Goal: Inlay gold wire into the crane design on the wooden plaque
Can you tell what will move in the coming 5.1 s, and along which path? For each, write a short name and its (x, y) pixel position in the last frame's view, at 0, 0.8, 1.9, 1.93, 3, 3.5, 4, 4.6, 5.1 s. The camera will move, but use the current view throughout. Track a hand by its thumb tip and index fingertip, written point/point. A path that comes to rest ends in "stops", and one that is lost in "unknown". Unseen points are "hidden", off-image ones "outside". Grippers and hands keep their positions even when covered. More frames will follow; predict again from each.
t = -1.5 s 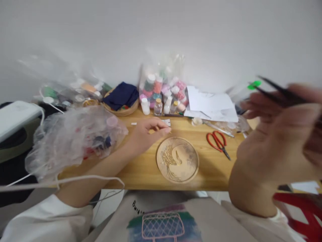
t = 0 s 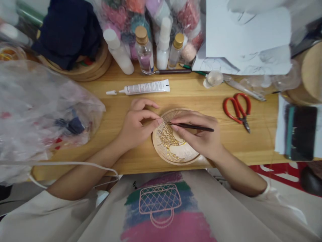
black tweezers: (192, 126) (187, 127) (187, 127) (187, 127) (182, 134) (181, 134) (180, 133) (180, 132) (184, 130)
small piece of gold wire: (165, 122) (164, 123) (163, 124) (163, 124) (161, 127) stops
right hand: (172, 127)/(169, 127) (168, 127)/(164, 127) (167, 128)/(164, 129) (167, 128)/(164, 129) (165, 133)/(162, 136) (165, 133)/(160, 137) (164, 134)/(160, 136) (165, 133)/(160, 135) (167, 131)/(164, 133)

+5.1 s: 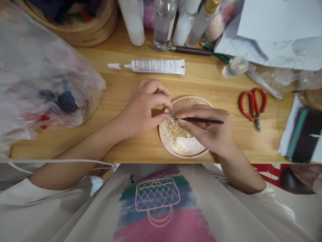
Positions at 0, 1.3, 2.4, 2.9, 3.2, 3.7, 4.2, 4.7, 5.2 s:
black tweezers: (200, 120) (200, 121) (204, 119) (212, 108) (208, 108) (207, 109) (216, 101) (232, 95) (228, 95)
left hand: (169, 113)/(171, 111) (168, 112)/(170, 111) (169, 113)/(169, 112) (163, 121)/(169, 120) (161, 133)/(168, 128) (160, 130)/(167, 126) (160, 126)/(168, 122) (163, 131)/(167, 117) (163, 143)/(163, 131)
right hand: (178, 120)/(175, 122) (178, 121)/(176, 123) (182, 119)/(180, 121) (188, 108)/(186, 108) (185, 109)/(182, 109) (182, 110)/(180, 110) (189, 103)/(190, 102) (201, 92)/(205, 92) (199, 95)/(203, 94)

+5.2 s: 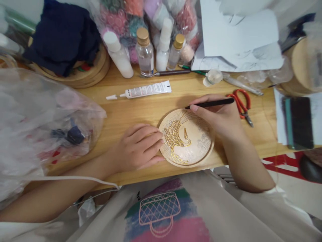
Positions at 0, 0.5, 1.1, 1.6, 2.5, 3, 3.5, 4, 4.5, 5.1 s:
black tweezers: (210, 104) (210, 110) (192, 118) (184, 122) (184, 121) (184, 119) (184, 118) (185, 118) (184, 118) (183, 116)
round wooden plaque with crane design: (186, 137) (174, 141) stops
left hand: (165, 156)/(162, 144) (157, 135)/(158, 127) (161, 140)/(162, 126) (161, 139)/(161, 125) (160, 138)/(161, 125) stops
right hand: (187, 107)/(190, 106) (189, 117)/(191, 116) (172, 121)/(170, 118) (167, 125)/(163, 122) (168, 125)/(164, 122) (169, 125)/(164, 121) (170, 123)/(165, 122) (170, 124)/(165, 122) (169, 123)/(164, 122) (167, 122)/(163, 120)

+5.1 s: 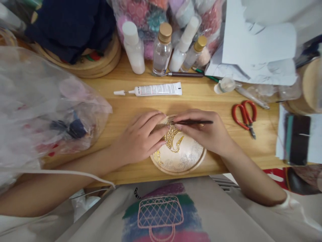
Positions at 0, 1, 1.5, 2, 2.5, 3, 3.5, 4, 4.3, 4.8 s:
black tweezers: (193, 122) (192, 126) (192, 125) (192, 127) (193, 125) (193, 125) (194, 125) (194, 125) (202, 118) (204, 115)
right hand: (175, 126)/(172, 123) (176, 126)/(169, 126) (176, 126)/(169, 124) (176, 127)/(169, 126) (176, 126)/(170, 125) (175, 126)/(170, 125) (175, 126)/(170, 124) (177, 126)/(171, 125) (180, 119)/(178, 116) (182, 116)/(181, 114)

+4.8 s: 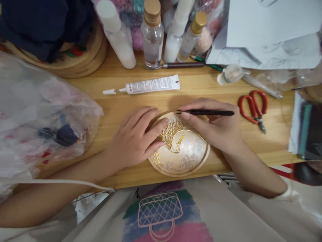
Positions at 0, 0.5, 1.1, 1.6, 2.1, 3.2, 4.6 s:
black tweezers: (206, 112) (207, 115) (194, 128) (192, 129) (192, 129) (191, 128) (213, 102)
left hand: (163, 140)/(165, 121) (163, 140)/(165, 119) (162, 138)/(164, 118) (163, 138)/(163, 117) (164, 138)/(163, 118) (162, 138)/(163, 118) (151, 127)/(156, 112)
right hand: (180, 114)/(180, 112) (181, 116)/(180, 115) (175, 127)/(169, 128) (174, 128)/(167, 128) (174, 127)/(168, 129) (172, 126)/(167, 128) (199, 97)/(189, 96)

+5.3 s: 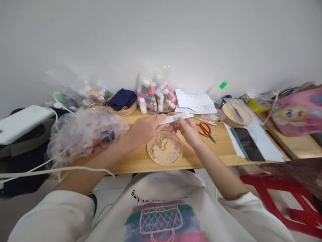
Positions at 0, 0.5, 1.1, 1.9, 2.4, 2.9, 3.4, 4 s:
round wooden plaque with crane design: (165, 147) (165, 147) (164, 145) (158, 150) stops
white glue tube: (176, 118) (183, 112) (171, 117) stops
left hand: (165, 124)/(162, 120) (153, 124)/(151, 128) (158, 131)/(157, 134) (160, 133)/(159, 137) (159, 132)/(158, 139) stops
right hand: (178, 116)/(167, 125) (192, 97)/(187, 110) (166, 111)/(170, 118) (162, 119)/(165, 126) stops

